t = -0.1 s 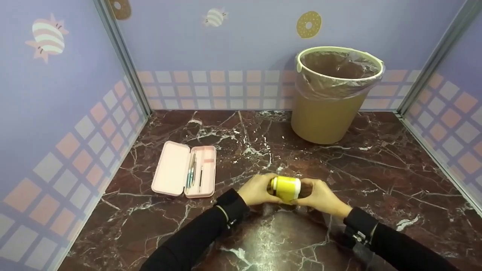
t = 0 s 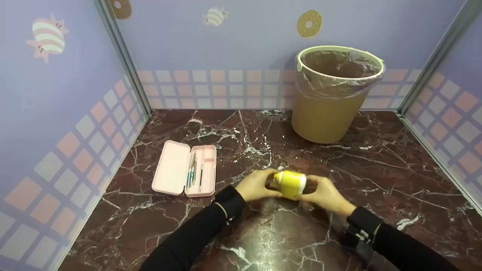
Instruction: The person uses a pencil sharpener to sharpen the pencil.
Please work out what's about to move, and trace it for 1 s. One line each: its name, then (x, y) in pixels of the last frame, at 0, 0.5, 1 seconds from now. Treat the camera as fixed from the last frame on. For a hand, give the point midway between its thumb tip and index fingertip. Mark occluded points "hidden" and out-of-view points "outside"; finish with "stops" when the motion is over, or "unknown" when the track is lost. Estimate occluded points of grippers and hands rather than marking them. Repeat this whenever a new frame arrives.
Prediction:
yellow pencil sharpener: (291, 184) (333, 161) (364, 156)
left hand: (277, 181) (252, 149) (244, 144)
right hand: (294, 187) (335, 165) (363, 161)

